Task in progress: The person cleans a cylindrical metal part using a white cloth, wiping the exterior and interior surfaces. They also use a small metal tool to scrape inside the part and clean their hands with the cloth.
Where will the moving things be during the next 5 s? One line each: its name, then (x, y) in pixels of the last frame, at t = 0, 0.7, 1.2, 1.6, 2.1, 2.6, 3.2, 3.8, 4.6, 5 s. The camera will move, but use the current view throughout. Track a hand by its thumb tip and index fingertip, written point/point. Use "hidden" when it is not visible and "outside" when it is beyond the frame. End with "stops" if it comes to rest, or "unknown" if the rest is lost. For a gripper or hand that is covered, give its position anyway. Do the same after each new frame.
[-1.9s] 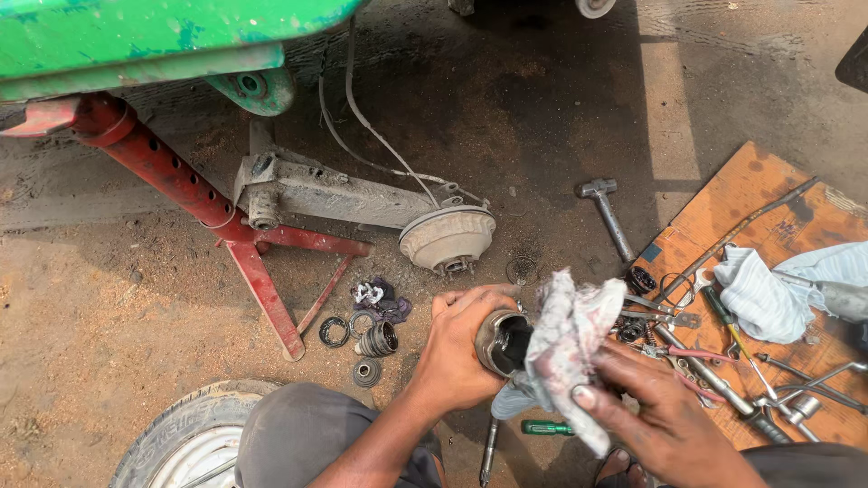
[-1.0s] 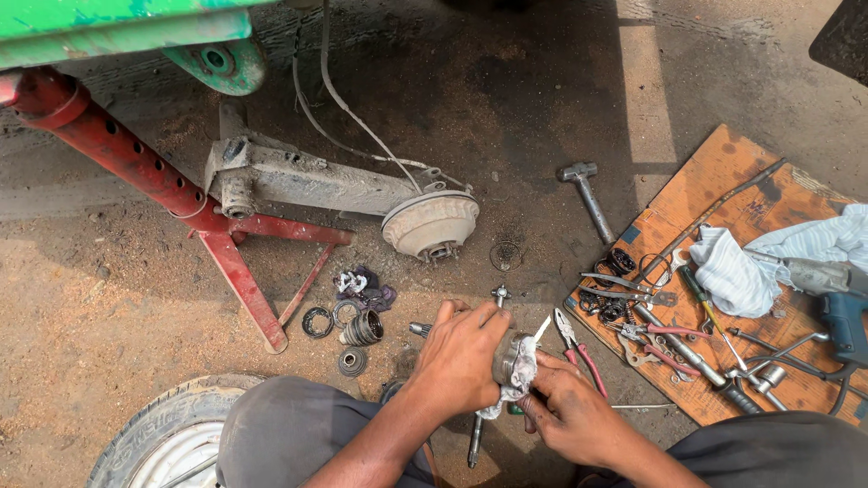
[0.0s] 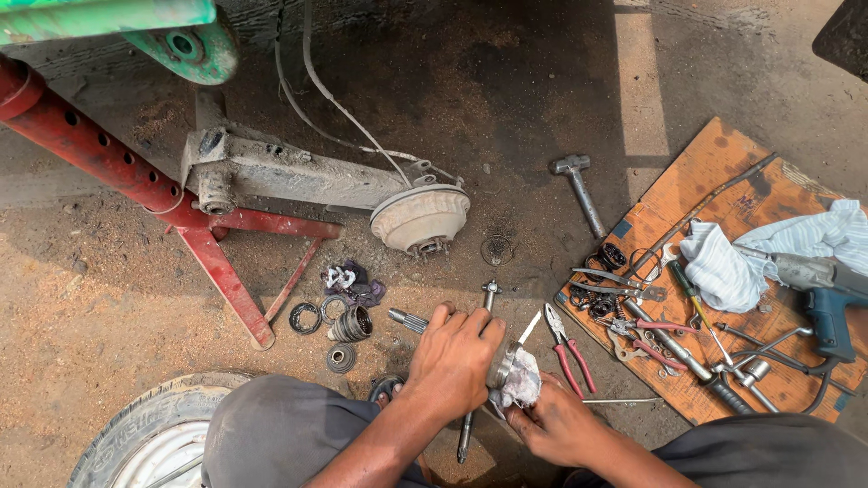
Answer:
cylindrical metal joint housing with splined shaft: (499, 362) (496, 351) (498, 389) (505, 395) (500, 361) (496, 351) (507, 394) (486, 359) stops
grease-stained white cloth: (519, 380) (593, 354) (525, 400) (534, 404) (556, 348) (562, 329) (524, 389) (526, 369) (504, 388) (502, 381)
left hand: (476, 375)/(499, 326) (478, 377)/(490, 311) (481, 410)/(503, 371) (481, 409)/(499, 379) (481, 395)/(482, 352) (492, 393)/(500, 343) (476, 415)/(493, 389) (473, 384)/(489, 338) (475, 382)/(487, 332) (470, 382)/(483, 330)
right hand: (512, 415)/(507, 398) (579, 371)/(581, 347) (545, 437)/(531, 410) (549, 427)/(542, 408) (555, 376)/(559, 352) (576, 369)/(571, 344) (549, 407)/(543, 397) (557, 395)/(553, 382) (510, 411)/(512, 391) (498, 417)/(503, 377)

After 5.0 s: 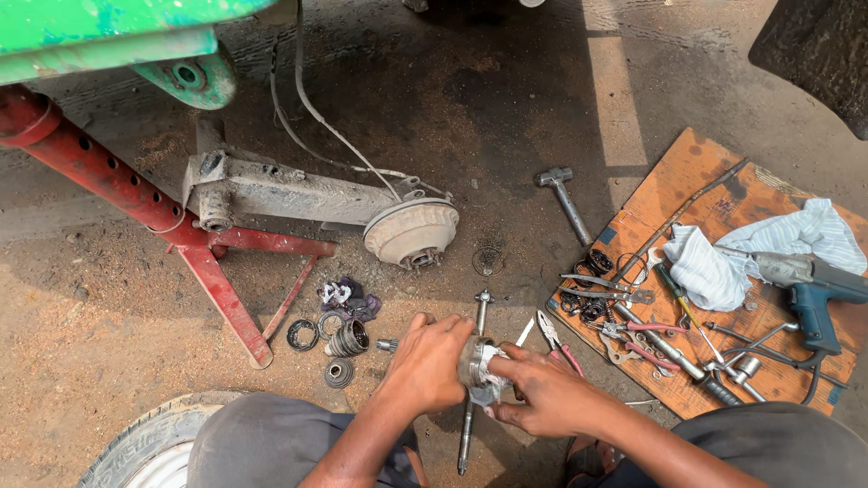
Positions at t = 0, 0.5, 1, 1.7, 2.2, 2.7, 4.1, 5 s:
cylindrical metal joint housing with splined shaft: (472, 362) (460, 359) (472, 364) (473, 348) (468, 360) (463, 361) (474, 335) (475, 348)
grease-stained white cloth: (488, 377) (475, 357) (488, 396) (502, 334) (482, 402) (483, 372) (495, 362) (502, 362)
left hand: (456, 379)/(466, 328) (470, 383)/(468, 348) (467, 388)/(472, 347) (466, 359)/(479, 313) (460, 374)/(473, 326) (458, 379)/(467, 342) (475, 349)/(481, 304) (472, 358)/(488, 311)
right hand: (487, 413)/(489, 373) (506, 396)/(478, 368) (501, 401)/(482, 380) (516, 382)/(495, 355) (477, 401)/(476, 363) (504, 390)/(476, 370) (518, 389)/(483, 344) (472, 385)/(467, 356)

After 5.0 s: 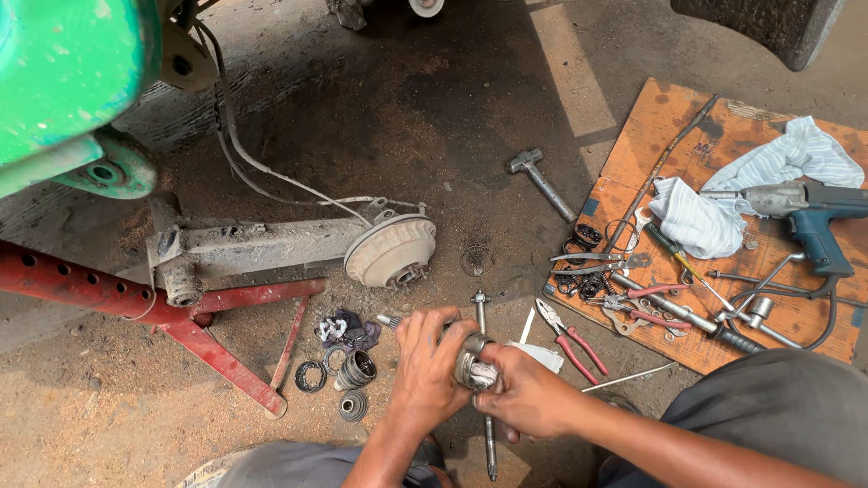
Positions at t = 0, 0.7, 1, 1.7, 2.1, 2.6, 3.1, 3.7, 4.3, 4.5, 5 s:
cylindrical metal joint housing with splined shaft: (469, 362) (462, 346) (453, 340) (444, 350) (409, 343) (471, 355) (467, 362) (468, 370) (446, 350) (454, 355) (463, 359)
grease-stained white cloth: (505, 367) (497, 358) (480, 347) (473, 350) (520, 333) (541, 298) (488, 372) (485, 382) (510, 328) (513, 327) (495, 356)
left hand: (471, 371)/(474, 323) (453, 365)/(462, 317) (451, 358)/(455, 311) (453, 358)/(446, 324) (454, 348)/(424, 307) (487, 376)/(472, 323) (469, 377)/(473, 326) (464, 387)/(470, 344) (459, 355)/(445, 318) (464, 365)/(453, 322) (462, 382)/(479, 339)
right hand: (477, 396)/(469, 367) (517, 378)/(475, 355) (470, 388)/(446, 350) (458, 388)/(447, 363) (530, 343)/(528, 328) (576, 297)/(567, 307) (483, 429)/(470, 370) (498, 404)/(476, 385) (552, 345)/(542, 312) (517, 362)/(521, 318) (476, 434)/(455, 400)

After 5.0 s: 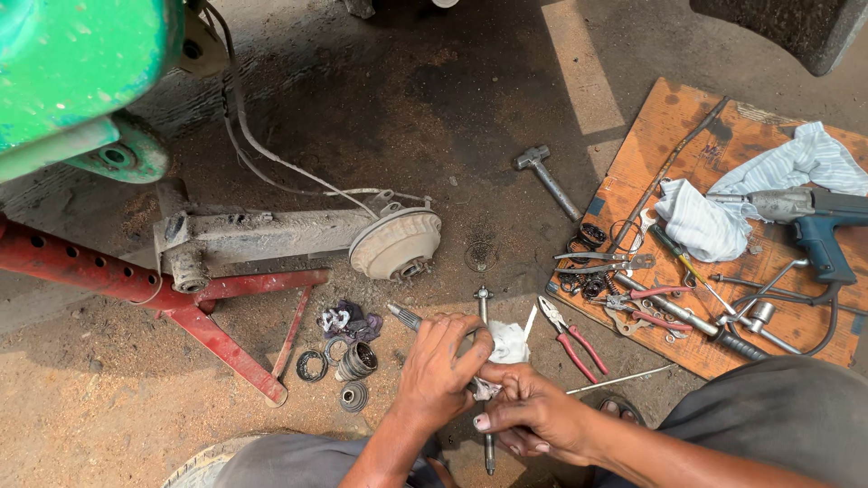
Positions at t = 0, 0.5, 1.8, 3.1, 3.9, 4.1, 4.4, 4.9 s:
cylindrical metal joint housing with splined shaft: (471, 355) (465, 369) (464, 370) (474, 350) (471, 375) (473, 377) (473, 366) (471, 360)
grease-stained white cloth: (502, 352) (491, 358) (481, 377) (536, 322) (504, 368) (500, 369) (496, 361) (493, 341)
left hand: (469, 378)/(487, 335) (460, 384)/(478, 342) (481, 382)/(467, 339) (489, 364)/(469, 320) (472, 386)/(482, 348) (466, 383)/(478, 342) (464, 375)/(470, 328) (479, 352)/(473, 321)
right hand: (482, 430)/(461, 396) (501, 401)/(480, 382) (485, 432)/(452, 372) (548, 336)/(551, 317) (502, 429)/(493, 401) (525, 417)/(496, 385) (525, 402)/(490, 375) (481, 418)/(451, 360)

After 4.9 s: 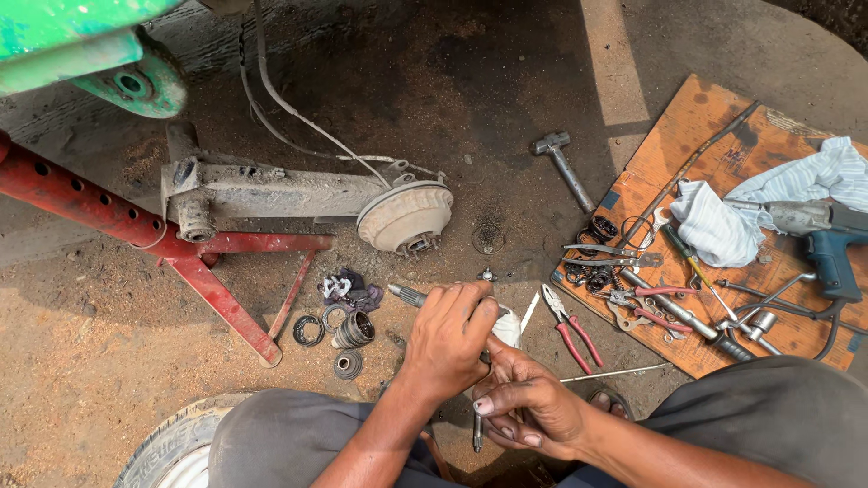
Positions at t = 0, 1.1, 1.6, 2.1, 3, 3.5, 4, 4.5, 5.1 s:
cylindrical metal joint housing with splined shaft: (481, 346) (477, 357) (472, 350) (466, 350) (474, 359) (450, 351) (450, 363) (417, 346) (398, 320)
grease-stained white cloth: (505, 329) (501, 360) (498, 349) (485, 345) (487, 361) (565, 327) (560, 322) (504, 351) (504, 351)
left hand: (489, 338)/(489, 306) (490, 380)/(475, 327) (478, 376)/(475, 326) (463, 366)/(472, 320) (462, 366)/(482, 323) (474, 362)/(456, 317) (482, 375)/(457, 328) (460, 344)/(422, 305) (442, 319)/(399, 279)
right hand: (486, 403)/(457, 343) (529, 389)/(493, 352) (513, 381)/(488, 349) (493, 382)/(477, 344) (498, 383)/(470, 356) (596, 339)/(575, 301) (571, 343)/(579, 310) (575, 318)/(571, 270) (549, 318)/(552, 324)

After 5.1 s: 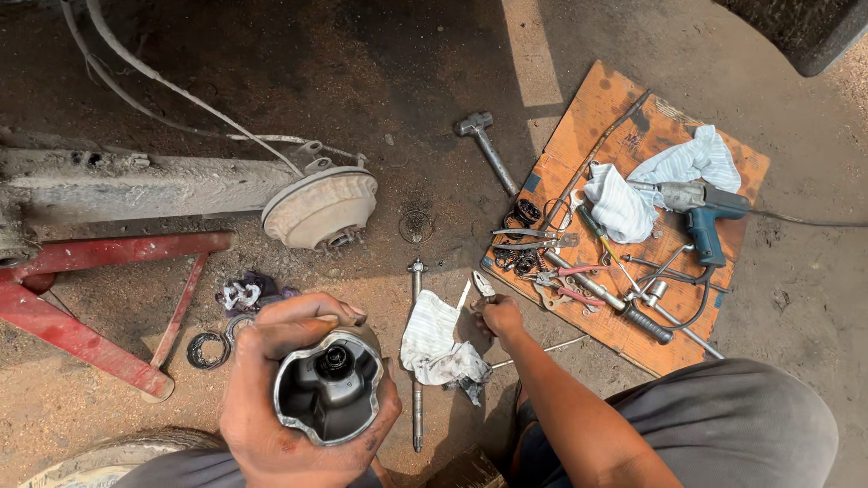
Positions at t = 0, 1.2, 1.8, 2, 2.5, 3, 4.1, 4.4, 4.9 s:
cylindrical metal joint housing with splined shaft: (328, 388) (385, 363) (418, 383) (422, 394) (425, 402) (431, 408) (427, 400) (420, 394) (414, 398)
small flat metal blade: (462, 297) (459, 264) outside outside outside hidden outside (489, 441) (517, 475)
left hand: (387, 371)/(323, 329) (414, 369)/(374, 325) (453, 386)/(410, 339) (466, 392)/(418, 346) (466, 409)/(433, 356) (467, 424)/(445, 363) (453, 399)/(436, 359) (447, 381)/(424, 349) (439, 394)/(421, 351)
right hand: (475, 302)/(478, 307) (466, 258)/(470, 253) (506, 430)/(512, 417) (471, 440)/(464, 425) (476, 429)/(444, 414) (483, 442)/(436, 421) (458, 415)/(469, 403) (453, 394)/(468, 385) (452, 419)/(461, 404)

